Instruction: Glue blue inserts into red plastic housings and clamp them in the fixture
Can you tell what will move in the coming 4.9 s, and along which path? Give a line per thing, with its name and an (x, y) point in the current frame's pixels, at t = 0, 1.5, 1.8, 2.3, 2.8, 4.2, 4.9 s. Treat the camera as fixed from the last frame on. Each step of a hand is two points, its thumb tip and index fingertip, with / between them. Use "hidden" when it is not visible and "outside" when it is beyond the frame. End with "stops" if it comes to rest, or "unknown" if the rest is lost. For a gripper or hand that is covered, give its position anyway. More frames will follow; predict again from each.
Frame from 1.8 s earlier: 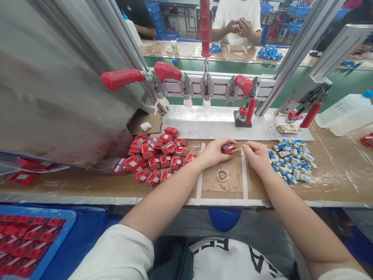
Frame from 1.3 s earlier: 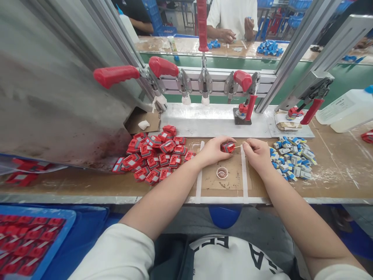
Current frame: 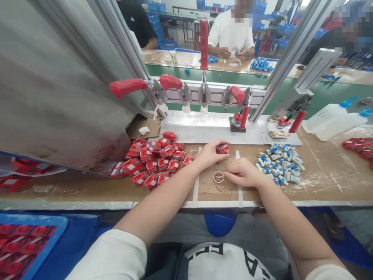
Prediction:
red plastic housing: (223, 149) (227, 144) (225, 144) (233, 149) (234, 132) (237, 116) (236, 115)
red-handled toggle clamp lever: (245, 117) (245, 117) (245, 117) (245, 117) (245, 117) (255, 110) (242, 115)
left hand: (228, 156)/(230, 144) (232, 152)/(235, 135) (232, 155)/(231, 142) (234, 151)/(231, 137) (237, 140)/(234, 131) (240, 119)/(237, 112) (238, 120)/(237, 113)
right hand: (225, 173)/(240, 178) (240, 143)/(234, 134) (237, 147)/(229, 138) (231, 153)/(229, 138) unknown

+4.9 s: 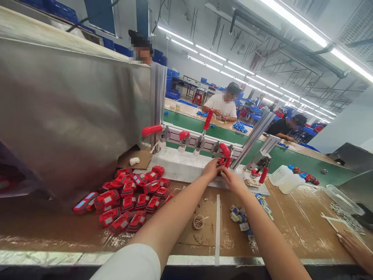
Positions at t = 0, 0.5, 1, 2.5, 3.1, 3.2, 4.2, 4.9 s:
thin wooden glue stick: (203, 219) (203, 219) (203, 219) (204, 221) (219, 190) (218, 190) (216, 193) (206, 219)
red-handled press lever: (263, 176) (280, 175) (279, 146) stops
left hand: (223, 167)/(222, 160) (224, 168)/(222, 161) (224, 168)/(222, 162) (208, 200)/(212, 188) (212, 203)/(210, 186) (212, 204)/(210, 186) (208, 201)/(211, 186) (210, 197)/(210, 185)
right hand: (224, 174)/(223, 173) (288, 169)/(277, 172) (259, 171)/(263, 171) (205, 219)/(212, 223) (223, 188)/(229, 197) (223, 187)/(228, 196) (221, 192)/(228, 200) (208, 220)/(219, 220)

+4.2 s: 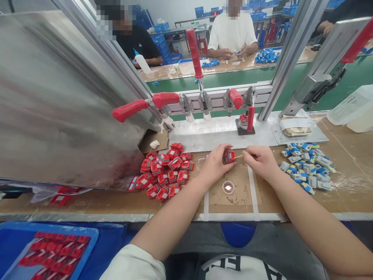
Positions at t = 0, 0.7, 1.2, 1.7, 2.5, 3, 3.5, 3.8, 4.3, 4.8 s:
thin wooden glue stick: (239, 156) (233, 183) (241, 154) (240, 154) (239, 157) (229, 185) stops
red plastic housing: (230, 156) (229, 152) (232, 154) (232, 155) (230, 154) (227, 151) (230, 149) (230, 148) (231, 154) (231, 159)
blue and grey insert: hidden hidden hidden hidden hidden hidden (293, 149) (291, 145) (242, 154) (236, 158)
left hand: (233, 164)/(232, 148) (233, 160)/(231, 148) (237, 162)/(232, 150) (237, 162)/(233, 151) (232, 160)/(233, 150) (232, 157)/(228, 144) (236, 156)/(231, 143) (234, 156)/(231, 143) (238, 160)/(233, 145) (241, 172)/(237, 140)
right hand: (244, 154)/(256, 162) (235, 184)/(248, 184) (247, 151)/(257, 163) (244, 153)/(254, 163) (244, 155)/(256, 163) (231, 182)/(247, 185) (292, 152)/(293, 146) (288, 153)/(286, 144) (238, 163)/(236, 150) (241, 165)/(230, 156)

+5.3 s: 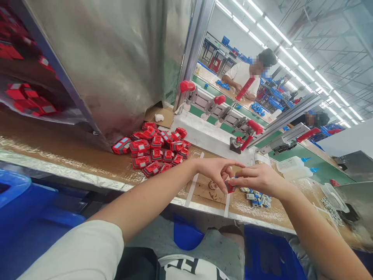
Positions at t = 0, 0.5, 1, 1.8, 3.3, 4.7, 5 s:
red plastic housing: (230, 185) (246, 183) (269, 174) (263, 156) (265, 154) (267, 158) (267, 158)
blue and grey insert: (233, 180) (250, 179) hidden hidden hidden hidden hidden
red-handled toggle clamp lever: (247, 142) (247, 142) (247, 142) (247, 142) (247, 142) (275, 136) (272, 116)
red-handled press lever: (308, 135) (308, 135) (308, 135) (310, 141) (288, 160) (277, 161) (277, 161)
left hand: (226, 196)/(247, 169) (251, 189)/(257, 170) (270, 184)/(273, 175) (267, 162)/(264, 155) (269, 162)/(265, 156) (299, 128)/(293, 126) (305, 100)/(298, 102)
right hand: (241, 185)/(229, 184) (243, 195)/(245, 170) (272, 174)/(266, 169) (313, 136)/(307, 135) (285, 161)/(281, 155) unknown

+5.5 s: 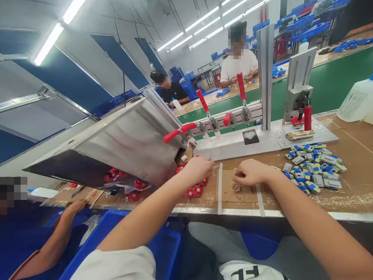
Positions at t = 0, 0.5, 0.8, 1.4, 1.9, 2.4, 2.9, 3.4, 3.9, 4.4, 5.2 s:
thin wooden glue stick: hidden (236, 184) (235, 184) (237, 167) (236, 157) (236, 158) (237, 158) (234, 158) (236, 160) (236, 155) (235, 155)
red plastic housing: hidden hidden (217, 166) (236, 161) (237, 162) (238, 162) (237, 162) stops
left hand: (213, 173)/(210, 172) (214, 173)/(213, 172) (220, 170)/(221, 166) (241, 166)/(240, 159) stops
right hand: (236, 180)/(246, 182) (233, 183)/(243, 182) (233, 182)/(245, 184) (237, 163)/(249, 165) (237, 154)/(248, 158) (237, 154)/(246, 160) (240, 154)/(249, 158) (236, 156)/(246, 161) (238, 157)/(247, 160) (240, 156)/(249, 158) (236, 151)/(248, 158)

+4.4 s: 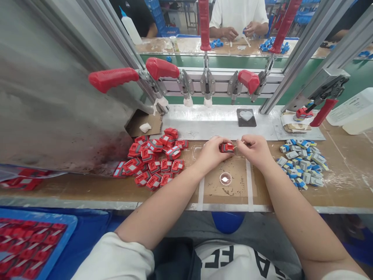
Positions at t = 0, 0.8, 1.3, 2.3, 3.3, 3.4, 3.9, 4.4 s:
thin wooden glue stick: (234, 141) (236, 142) (232, 143) (235, 143) (226, 176) stops
red plastic housing: (227, 147) (227, 147) (229, 148) (229, 152) (228, 143) (229, 145) (230, 139) (236, 140)
blue and grey insert: hidden hidden hidden hidden hidden hidden (290, 143) (269, 144)
left hand: (231, 154)/(231, 145) (235, 154)/(232, 146) (237, 155)/(233, 149) (236, 161)/(235, 153) (234, 151)/(233, 140) (235, 151)/(233, 139) (234, 147)/(233, 133) (238, 149)/(239, 130)
right hand: (239, 143)/(252, 148) (239, 138)/(252, 149) (236, 137)/(248, 147) (235, 140)/(242, 146) (222, 169)/(237, 175) (221, 171)/(234, 176) (281, 146)/(288, 146) (266, 150)/(265, 136)

